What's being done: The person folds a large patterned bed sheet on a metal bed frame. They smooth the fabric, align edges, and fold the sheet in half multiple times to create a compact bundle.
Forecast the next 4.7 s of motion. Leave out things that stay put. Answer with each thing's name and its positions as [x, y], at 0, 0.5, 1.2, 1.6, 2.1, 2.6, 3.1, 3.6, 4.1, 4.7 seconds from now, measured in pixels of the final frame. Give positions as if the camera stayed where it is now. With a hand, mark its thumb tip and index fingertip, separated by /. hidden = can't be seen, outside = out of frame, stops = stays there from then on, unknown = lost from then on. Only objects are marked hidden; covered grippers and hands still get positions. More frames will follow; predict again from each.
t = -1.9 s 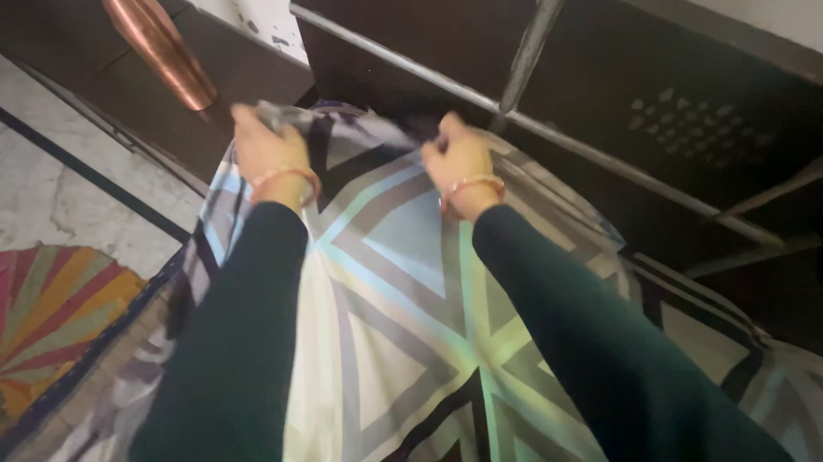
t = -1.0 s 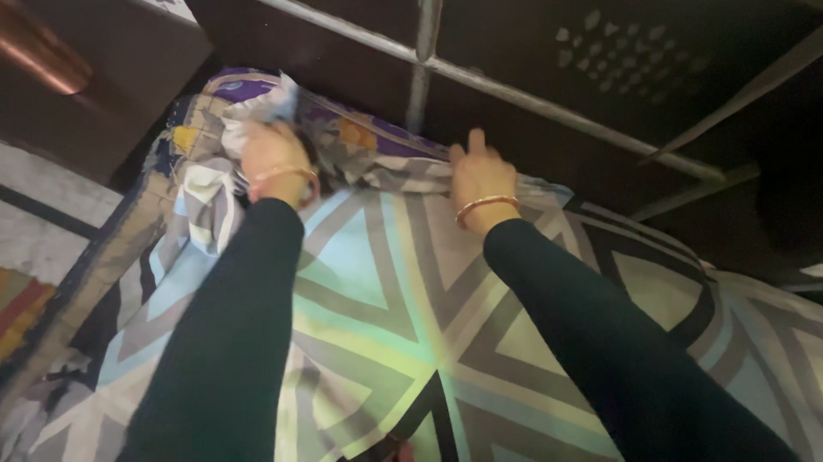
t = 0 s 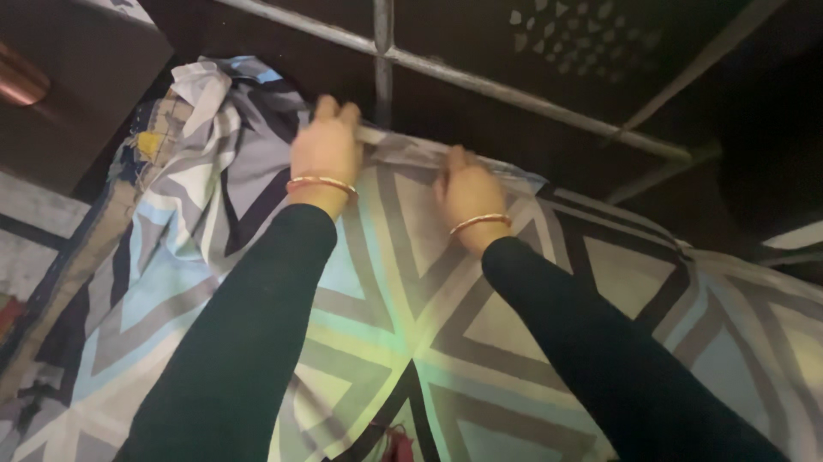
triangle-patterned bed sheet: [405, 314] [401, 311] [409, 309] [409, 304] [407, 300] [415, 299] [412, 298] [406, 288] [406, 295] [402, 299]
left hand: [350, 139]/[353, 120] [320, 112]/[310, 101] [339, 79]/[328, 79] [335, 130]/[322, 116] [366, 158]/[358, 147] [397, 161]/[394, 136] [392, 156]/[391, 139] [382, 169]/[388, 157] [397, 163]/[389, 138] [391, 151]/[385, 154]
right hand: [443, 174]/[452, 164] [461, 167]/[467, 150] [466, 155]/[471, 143] [454, 162]/[459, 153] [448, 180]/[453, 162] [441, 178]/[418, 145] [435, 178]/[412, 139] [431, 175]/[411, 144] [434, 173]/[409, 143] [433, 185]/[417, 158]

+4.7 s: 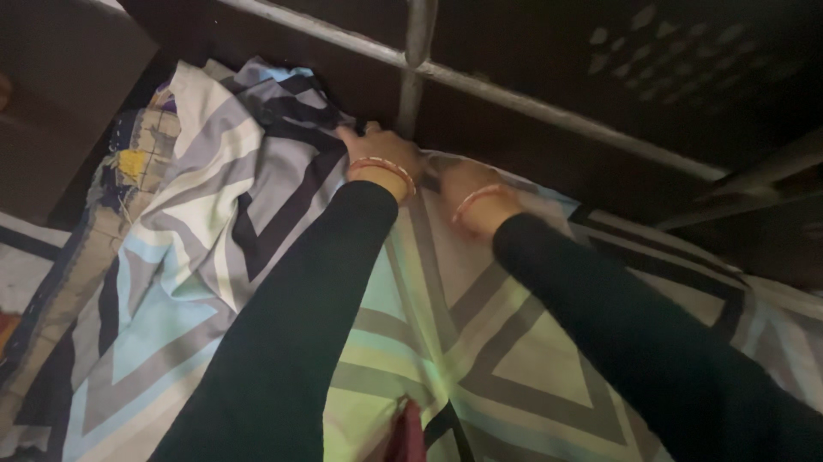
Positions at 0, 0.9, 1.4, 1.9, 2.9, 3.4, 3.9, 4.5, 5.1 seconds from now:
triangle-patterned bed sheet: [424, 334] [428, 322] [421, 329] [421, 329] [437, 344] [474, 356] [474, 346] [480, 363] [462, 352]
left hand: [412, 168]/[404, 168] [398, 170]/[401, 154] [374, 150]/[380, 129] [378, 156]/[388, 143] [415, 216]/[413, 185] [487, 209]/[490, 185] [495, 197]/[485, 189] [493, 230]/[487, 185] [466, 233]/[463, 195]
right hand: [459, 205]/[440, 172] [456, 190]/[444, 186] [432, 190]/[423, 157] [433, 201]/[430, 160] [435, 225]/[432, 194] [495, 258]/[488, 206] [491, 235]/[489, 188] [492, 240]/[507, 189] [462, 212]/[454, 172]

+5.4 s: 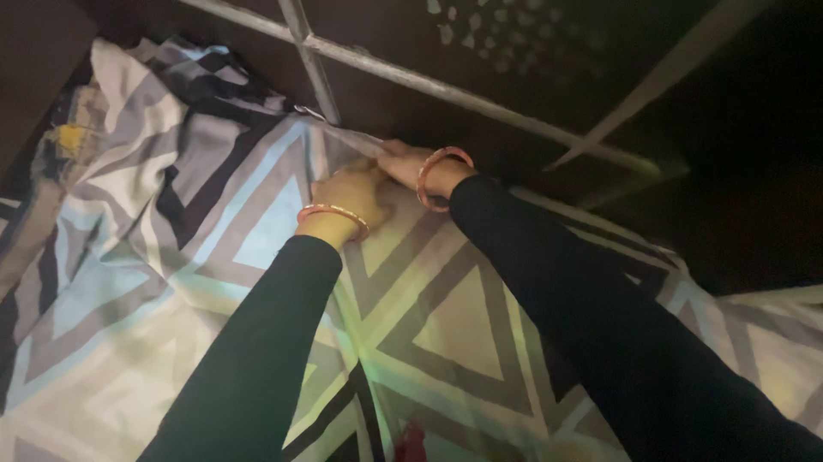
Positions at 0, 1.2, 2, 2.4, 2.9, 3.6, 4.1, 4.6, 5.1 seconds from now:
triangle-patterned bed sheet: [379, 314] [351, 380] [325, 411] [318, 411] [316, 403] [307, 369] [256, 308] [245, 300] [245, 292]
left hand: [383, 209]/[378, 169] [317, 321]/[327, 282] [257, 364]/[231, 333] [244, 365]/[233, 338] [220, 381]/[192, 349] [253, 309]/[231, 273] [190, 211]/[185, 171] [195, 219]/[172, 137] [179, 204]/[172, 124]
right hand: [390, 175]/[401, 154] [407, 299]/[371, 271] [341, 343]/[312, 321] [322, 352]/[291, 335] [319, 353]/[292, 340] [285, 256]/[265, 232] [244, 229]/[205, 151] [234, 233]/[201, 138] [195, 211]/[196, 110]

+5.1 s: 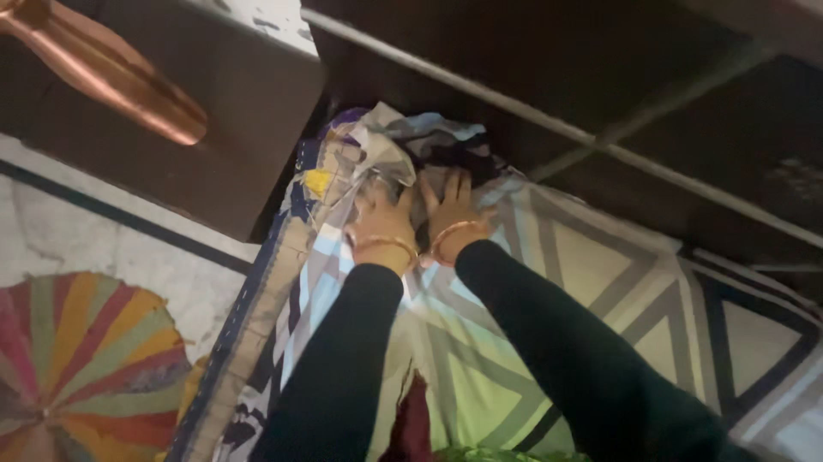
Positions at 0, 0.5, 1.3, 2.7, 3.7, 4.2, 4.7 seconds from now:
triangle-patterned bed sheet: [489, 346] [492, 337] [557, 343] [551, 373] [391, 425] [379, 430] [401, 425]
left hand: [418, 264]/[408, 190] [374, 213]/[372, 171] [372, 205]/[365, 168] [370, 215]/[365, 162] [358, 215]/[357, 187] [367, 216]/[357, 185] [361, 209]/[364, 175]
right hand: [424, 268]/[424, 176] [403, 222]/[421, 172] [397, 224]/[420, 167] [403, 198]/[420, 169] [413, 179]/[439, 177] [410, 183]/[425, 166] [398, 218]/[437, 177]

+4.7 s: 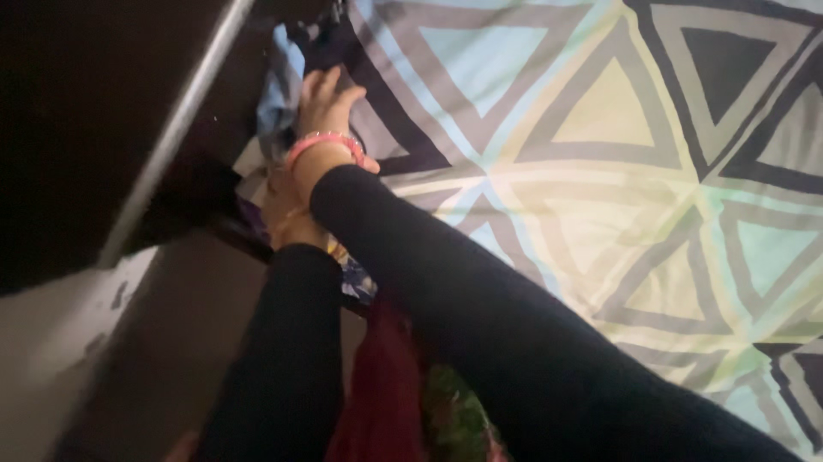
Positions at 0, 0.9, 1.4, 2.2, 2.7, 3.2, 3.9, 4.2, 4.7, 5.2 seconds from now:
triangle-patterned bed sheet: [592, 199] [614, 247] [595, 255] [580, 265] [589, 205] [603, 167] [608, 135] [599, 144] [587, 160] [565, 173]
left hand: [345, 202]/[302, 191] [344, 218]/[323, 213] [341, 229]/[322, 226] [278, 273]/[248, 259] [272, 207]/[238, 190] [303, 198]/[279, 194] [332, 270]/[316, 271] [284, 256]/[246, 263] [196, 256]/[189, 267] [240, 252]/[184, 229]
right hand: [369, 164]/[319, 103] [361, 241]/[345, 186] [344, 245]/[336, 191] [360, 302]/[350, 287] [371, 290]/[367, 279] [338, 180]/[327, 169] [339, 160]/[278, 123] [346, 156]/[288, 110] [271, 131]/[259, 99] [282, 182]/[256, 140]

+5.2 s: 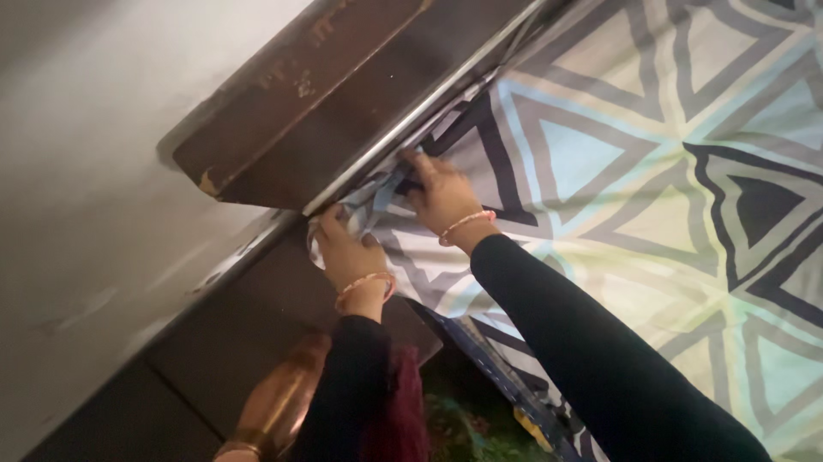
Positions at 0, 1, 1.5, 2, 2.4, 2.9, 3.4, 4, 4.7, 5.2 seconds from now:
triangle-patterned bed sheet: [637, 237] [623, 244] [620, 242] [630, 233] [635, 225] [640, 207] stops
left hand: [365, 235]/[337, 205] [379, 236]/[383, 227] [372, 234]/[355, 210] [430, 204]/[408, 170] [425, 174]/[392, 166] [411, 162]/[392, 167] [409, 165]/[393, 166] [405, 171]/[392, 177] [405, 155]/[391, 169] [412, 151]/[383, 162]
right hand: [414, 193]/[408, 158] [422, 291]/[416, 277] [419, 310]/[410, 303] [442, 174]/[441, 138] [440, 153]/[435, 128] [430, 144]/[432, 128] [430, 144]/[434, 139] [435, 152]/[436, 135] [462, 120]/[469, 95] [466, 131]/[461, 121]

